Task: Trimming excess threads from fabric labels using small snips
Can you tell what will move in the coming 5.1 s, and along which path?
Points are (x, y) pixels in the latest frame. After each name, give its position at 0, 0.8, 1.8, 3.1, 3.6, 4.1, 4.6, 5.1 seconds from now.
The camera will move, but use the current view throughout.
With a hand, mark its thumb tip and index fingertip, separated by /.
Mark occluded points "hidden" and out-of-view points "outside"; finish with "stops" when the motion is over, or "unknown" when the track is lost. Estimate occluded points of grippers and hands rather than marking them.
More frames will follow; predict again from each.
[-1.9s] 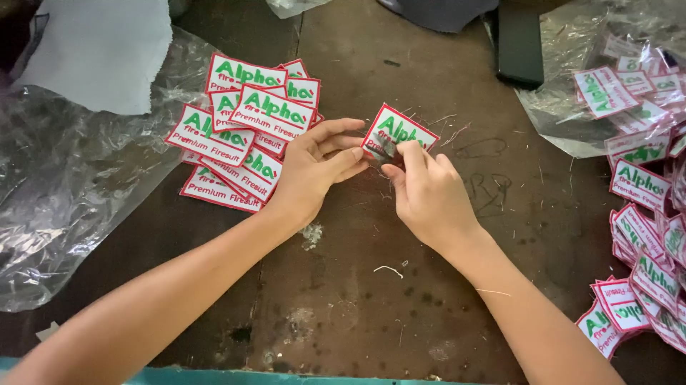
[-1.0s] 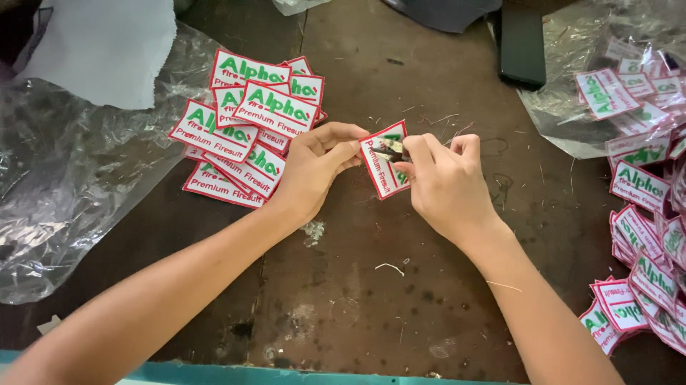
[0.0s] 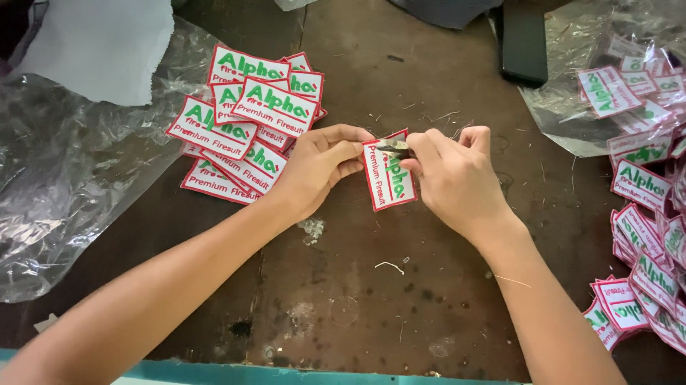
white Alpha fabric label with red border: (390, 170) (384, 176) (389, 156) (397, 137) (396, 135) (400, 135) (394, 133) (389, 132)
small yellow-handled thread snips: (400, 150) (400, 152) (391, 152) (397, 150) (385, 154) (387, 154) (393, 150) (398, 146)
left hand: (365, 145)/(375, 136) (362, 145)/(374, 136) (365, 144)/(372, 130) (361, 145)/(363, 119) (367, 148)/(374, 122) (366, 148)/(373, 121) (369, 142)/(377, 122) (367, 134)/(370, 126)
right hand: (404, 161)/(414, 144) (399, 167)/(411, 149) (382, 164)/(397, 157) (388, 158)/(400, 150) (375, 168)/(391, 161) (380, 163)/(394, 160) (381, 161)/(402, 151) (385, 157)/(408, 150)

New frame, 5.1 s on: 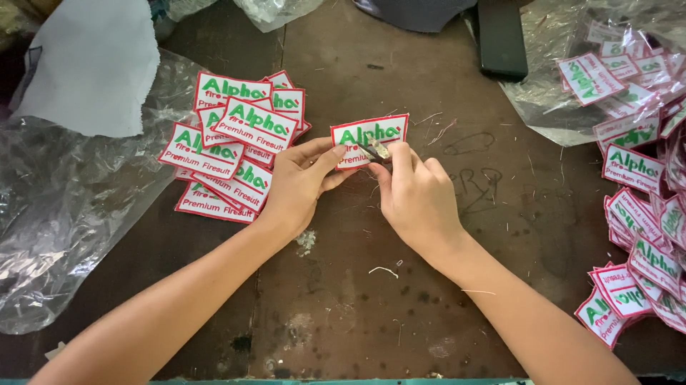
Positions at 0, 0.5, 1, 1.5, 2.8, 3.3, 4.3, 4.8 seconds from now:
white Alpha fabric label with red border: (370, 142) (374, 137) (371, 132) (375, 136) (373, 144) (372, 148) (372, 147) (380, 161)
small yellow-handled thread snips: (381, 155) (384, 154) (390, 152) (386, 160) (380, 167) (378, 169) (415, 162) (398, 167)
left hand: (348, 147)/(352, 138) (354, 154)/(359, 145) (343, 149)/(349, 139) (354, 157)/(359, 145) (353, 166)/(358, 158) (355, 167)/(362, 158) (352, 167)/(357, 150) (362, 175)/(365, 164)
right hand: (368, 166)/(391, 157) (379, 160)/(392, 162) (383, 165)/(397, 162) (374, 171)/(398, 164) (373, 179)/(394, 172) (370, 177)/(392, 173) (378, 166)/(416, 149) (375, 162)/(384, 161)

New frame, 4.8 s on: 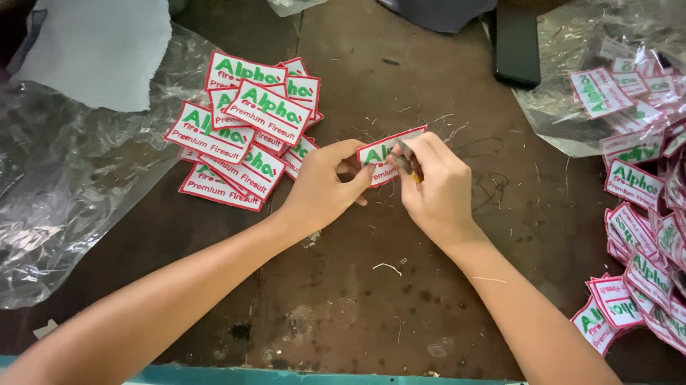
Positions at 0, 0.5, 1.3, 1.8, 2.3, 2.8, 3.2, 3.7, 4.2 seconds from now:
white Alpha fabric label with red border: (392, 156) (394, 147) (391, 143) (387, 142) (389, 140) (392, 142) (390, 140) (391, 140) (384, 129)
small yellow-handled thread snips: (411, 164) (441, 155) (400, 153) (396, 152) (401, 147) (393, 153) stops
left hand: (374, 169)/(377, 158) (372, 161)/(374, 148) (364, 148)/(367, 133) (359, 145)/(360, 133) (360, 144)/(360, 128) (362, 145)/(357, 129) (361, 143)/(353, 125) (364, 147)/(356, 127) (359, 144)/(362, 122)
right hand: (387, 157)/(397, 157) (417, 136)/(426, 131) (382, 161)/(406, 146) (383, 163)/(404, 148) (390, 160)/(410, 150) (384, 164)/(399, 156) stops

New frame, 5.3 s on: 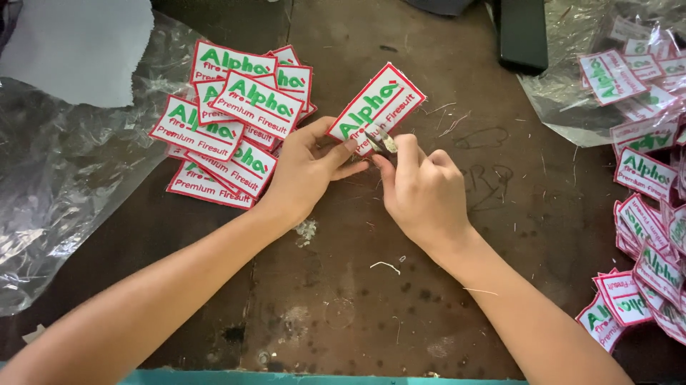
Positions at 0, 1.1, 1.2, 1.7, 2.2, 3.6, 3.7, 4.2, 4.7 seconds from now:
white Alpha fabric label with red border: (377, 110) (375, 117) (376, 118) (381, 113) (372, 112) (361, 112) (361, 113) (369, 122) (353, 106)
small yellow-handled thread snips: (386, 148) (389, 148) (390, 148) (386, 143) (397, 142) (388, 147) (384, 147) (421, 152) (437, 154)
left hand: (356, 142)/(363, 129) (362, 143)/(365, 133) (363, 143)/(367, 132) (360, 138)/(367, 128) (348, 131)/(357, 119) (358, 137)/(347, 116) (358, 137)/(347, 116) (362, 146)/(353, 121) (350, 131)/(340, 111)
right hand: (373, 161)/(397, 152) (375, 162)/(400, 152) (376, 160)/(401, 151) (381, 159)/(394, 152) (387, 155)/(403, 146) (381, 160)/(395, 154) (376, 161)/(394, 155) (386, 144)/(415, 140) (406, 133)/(396, 150)

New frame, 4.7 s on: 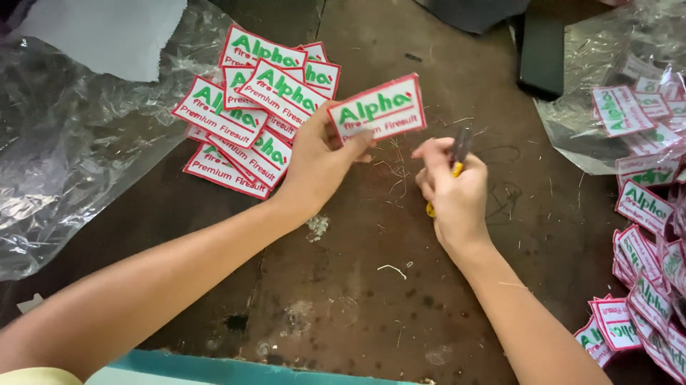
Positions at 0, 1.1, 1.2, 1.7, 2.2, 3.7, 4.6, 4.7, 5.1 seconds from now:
white Alpha fabric label with red border: (378, 111) (410, 134) (409, 132) (402, 128) (402, 125) (405, 131) stops
small yellow-handled thread snips: (454, 167) (406, 186) (407, 198) (415, 195) (406, 157) (409, 159) (410, 156) stops
left hand: (373, 135)/(365, 114) (379, 136)/(397, 131) (374, 130)/(395, 129) (374, 129)/(389, 124) (386, 149)/(390, 126) (385, 156)/(395, 133) (383, 150)/(396, 145) (382, 147)/(396, 142) (385, 148)/(397, 130)
right hand: (426, 143)/(415, 159) (392, 179)/(400, 127) (385, 181)/(382, 169) (383, 180)/(401, 177) (411, 156)/(411, 164) (392, 168)/(415, 161) (396, 164)/(414, 158) (399, 162)/(412, 159) (407, 162)/(413, 162)

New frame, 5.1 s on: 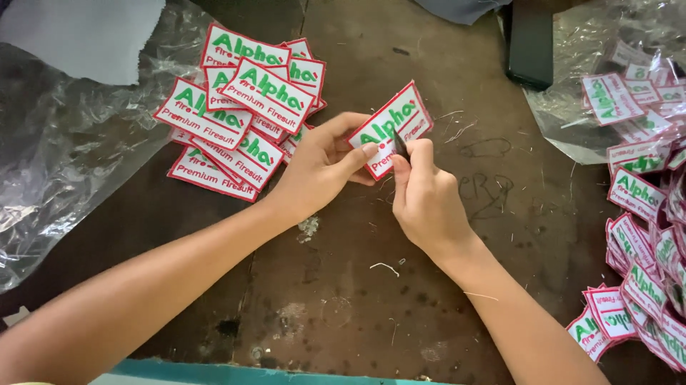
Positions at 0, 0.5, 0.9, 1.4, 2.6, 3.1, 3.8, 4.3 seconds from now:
left hand: (373, 145)/(385, 126) (375, 146)/(384, 130) (367, 142)/(370, 123) (368, 145)/(376, 130) (367, 135)/(374, 123) (368, 138)/(379, 125) (373, 142)/(379, 132) (372, 140)/(379, 134)
right hand: (397, 159)/(404, 159) (387, 164)/(399, 163) stops

